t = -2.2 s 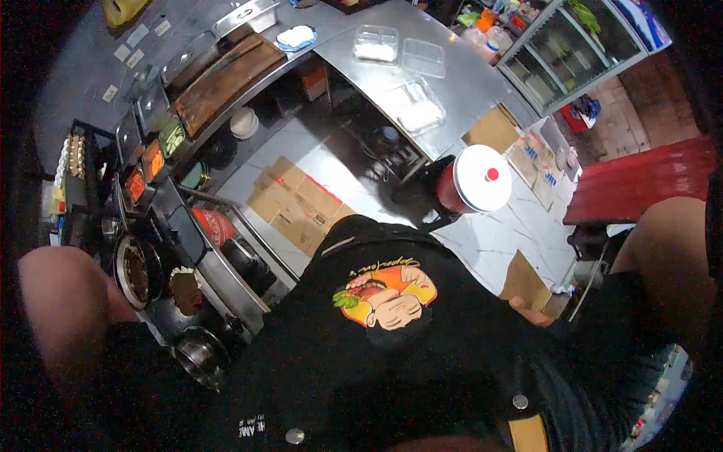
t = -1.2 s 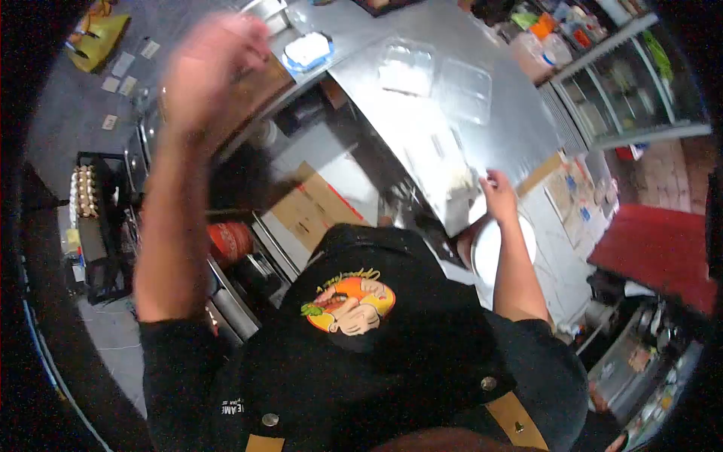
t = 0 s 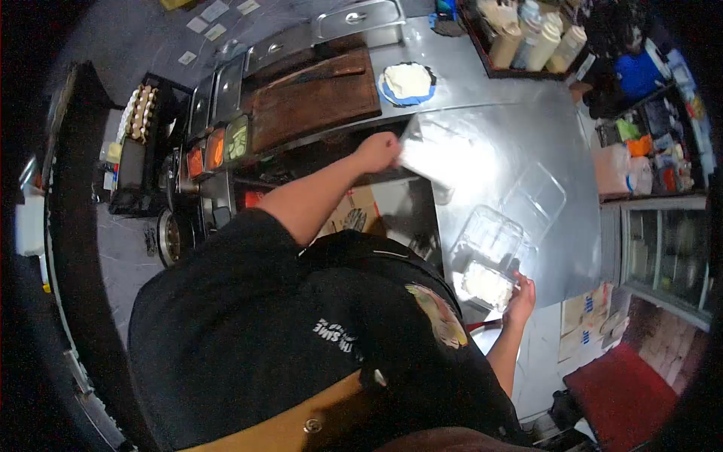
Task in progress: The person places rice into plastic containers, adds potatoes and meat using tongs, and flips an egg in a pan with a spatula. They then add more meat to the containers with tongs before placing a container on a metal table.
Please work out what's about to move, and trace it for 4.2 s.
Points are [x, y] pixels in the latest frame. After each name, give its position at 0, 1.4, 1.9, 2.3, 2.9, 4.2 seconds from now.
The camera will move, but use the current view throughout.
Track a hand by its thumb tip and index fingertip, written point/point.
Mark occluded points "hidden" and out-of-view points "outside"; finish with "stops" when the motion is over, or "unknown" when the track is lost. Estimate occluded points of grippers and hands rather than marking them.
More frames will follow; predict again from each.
clear plastic compartment container with rice: [438, 153] [288, 118] stops
clear plastic compartment container with rice: [488, 260] [325, 102] stops
steel pan lid with handle: [278, 49] [278, 49] [279, 50] [271, 45] [200, 109] [202, 106]
steel pan lid with handle: [357, 18] [357, 18] [355, 18] [359, 13] [267, 54] [230, 89]
left hand: [402, 147]/[393, 150] [251, 109]/[256, 98] [284, 55]/[289, 36] [275, 59]/[278, 31] [215, 92]/[200, 94] [196, 180]/[205, 176]
right hand: [523, 273]/[516, 275] [351, 39]/[353, 28] [360, 31]/[350, 19] [367, 26]/[355, 12] [248, 75]/[256, 59] [128, 57]/[135, 49]

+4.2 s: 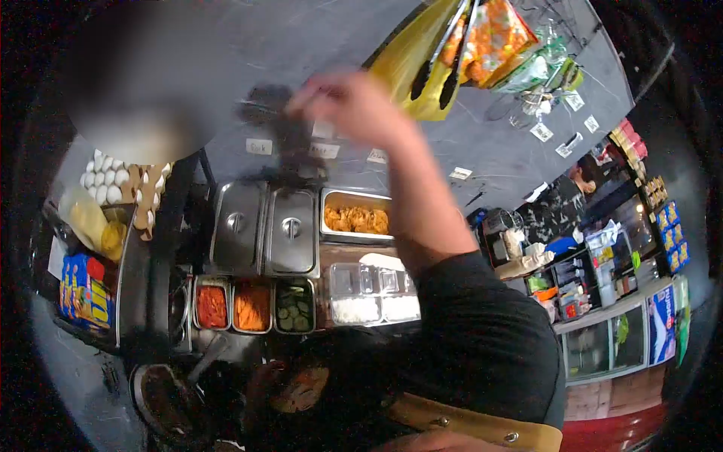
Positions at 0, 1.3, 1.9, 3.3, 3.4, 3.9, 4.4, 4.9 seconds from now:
clear plastic compartment container with rice: [354, 294] [354, 294] [354, 294] [349, 294] [348, 296] [345, 293] [320, 270] [338, 244]
black-tipped metal tongs: [447, 51] hidden [384, 271] [398, 230] [384, 225] [350, 220] [355, 229] [377, 211]

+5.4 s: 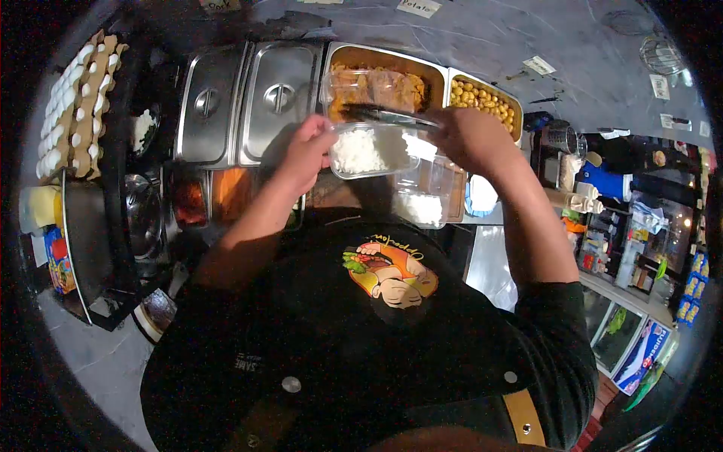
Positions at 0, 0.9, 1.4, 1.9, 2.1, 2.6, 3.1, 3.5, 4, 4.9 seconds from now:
clear plastic compartment container with rice: [371, 124] [304, 144] [311, 138] [322, 133] [308, 134] [298, 150] [363, 141] [400, 152] [399, 170] [409, 182]
black-tipped metal tongs: [392, 116] [389, 90] [397, 88] [421, 96] [392, 90] [383, 80] [400, 123] [431, 149] [501, 129] [492, 125]
left hand: [336, 133]/[332, 128] [264, 159]/[266, 150] [275, 145]/[278, 141] [287, 139]/[289, 132] [270, 144]/[273, 138] [259, 159]/[263, 154] [325, 144]/[327, 138] [362, 153]/[362, 148] [370, 177]/[367, 174] [388, 198]/[386, 197]
right hand: [437, 128]/[440, 116] [415, 101]/[415, 98] [427, 104]/[428, 99] [445, 112]/[448, 106] [420, 105]/[422, 98] [409, 93]/[412, 87] [438, 143]/[438, 129] [465, 172]/[460, 151] [519, 153]/[522, 138] [515, 135]/[512, 128]

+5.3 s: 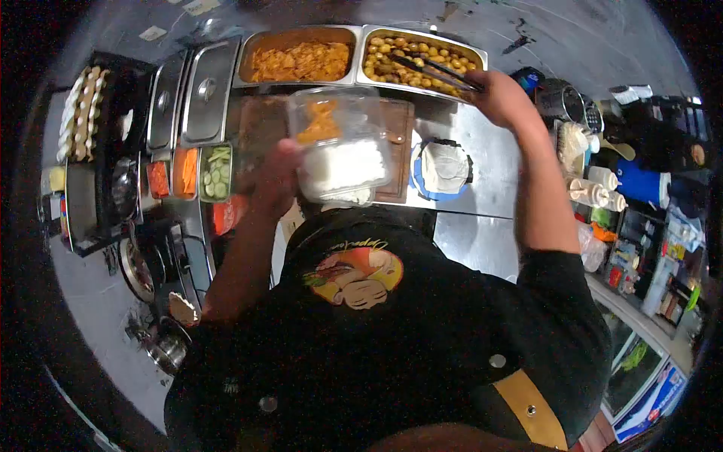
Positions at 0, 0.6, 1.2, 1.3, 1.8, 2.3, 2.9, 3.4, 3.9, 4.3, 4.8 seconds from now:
clear plastic compartment container with rice: [340, 144] [355, 141] [337, 145] [337, 143] [340, 140] [341, 141] [343, 142] [342, 145] [343, 147] [349, 144] [350, 144]
black-tipped metal tongs: [437, 73] [461, 75] [436, 71] [440, 72] [430, 69] [432, 70] [431, 67] [429, 76] [428, 79] [416, 85] [417, 70]
left hand: [294, 148]/[301, 140] [317, 145]/[319, 144] [294, 158]/[296, 152] [296, 161]/[296, 155] [298, 152]/[300, 146] [297, 153]/[299, 146] [296, 152]/[301, 146] [303, 158]/[303, 153] [297, 158]/[298, 156] [312, 150]/[310, 154] [317, 143]/[314, 148]
right hand: [467, 95]/[468, 81] [481, 98]/[486, 81] [461, 89]/[471, 82] [461, 89]/[472, 85] [461, 86]/[464, 84] [464, 89]/[464, 87] [464, 89]/[462, 87] [462, 93]/[466, 80] [464, 83]/[463, 83] [452, 107]/[452, 90] [448, 86]/[454, 72]

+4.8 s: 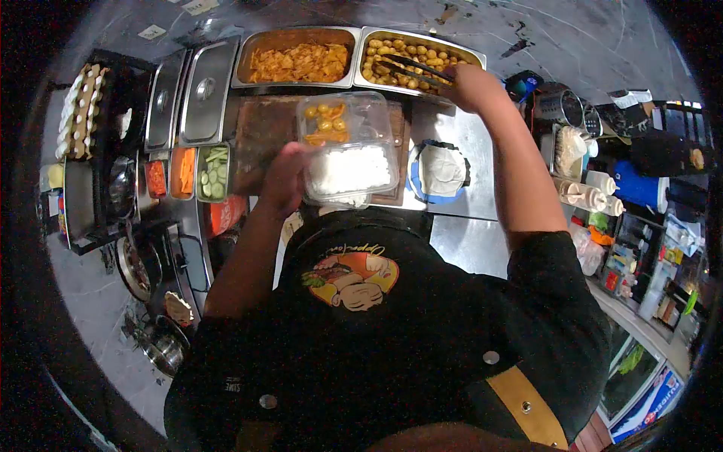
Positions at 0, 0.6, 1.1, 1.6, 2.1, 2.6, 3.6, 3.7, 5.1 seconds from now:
clear plastic compartment container with rice: [347, 147] [340, 142] [272, 167] [272, 157] stops
clear plastic compartment container with rice: [343, 202] [343, 202] [343, 202] [343, 202] [343, 202] [352, 161] [360, 157] [357, 155] [342, 148]
black-tipped metal tongs: [416, 72] [383, 107] [463, 84] [463, 85] [450, 87] [454, 91] [414, 121] [437, 98] [384, 114]
left hand: [314, 145]/[311, 150] [302, 147]/[303, 146] [241, 167]/[245, 159] [249, 168]/[247, 164] [312, 205]/[307, 204] [321, 193]/[313, 191] [329, 190]/[333, 155] [330, 186]/[332, 151] [313, 173]/[320, 144]
right hand: [447, 90]/[453, 75] [427, 125]/[424, 102] [489, 110]/[495, 90] [496, 108]/[494, 89] [475, 110]/[483, 101] [480, 105]/[483, 97] [445, 143]/[444, 115] [466, 128]/[468, 104] [427, 130]/[425, 104]

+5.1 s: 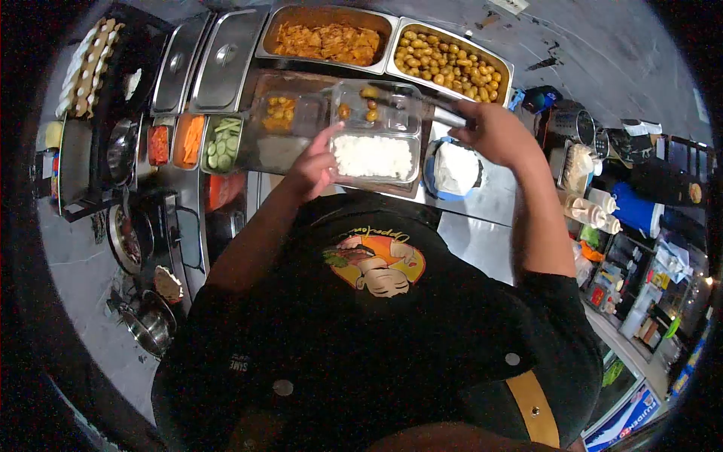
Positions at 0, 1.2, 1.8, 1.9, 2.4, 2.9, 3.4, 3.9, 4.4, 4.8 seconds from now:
clear plastic compartment container with rice: [376, 133] [246, 120] [245, 111] [247, 111] [241, 109] [239, 108] [236, 101] [259, 86] [250, 91] [234, 104]
black-tipped metal tongs: [420, 106] [341, 41] [323, 39] [325, 37] [317, 33] [312, 43] [327, 37] [281, 55] [293, 39] [318, 39]
left hand: [337, 155]/[345, 126] [217, 154]/[229, 118] [213, 142]/[229, 109] [213, 144]/[231, 110] [211, 141]/[226, 107] [209, 139]/[225, 105] [209, 131]/[222, 99] [225, 113]/[238, 82] [220, 121]/[233, 89] [206, 133]/[220, 101]
right hand: [461, 129]/[461, 103] [372, 43]/[378, 39] [347, 39]/[352, 29] [348, 38]/[352, 29] [347, 36]/[351, 28] [338, 45]/[342, 40] [359, 41]/[365, 36] [315, 59]/[330, 43] [325, 44]/[333, 24] [344, 44]/[351, 37]

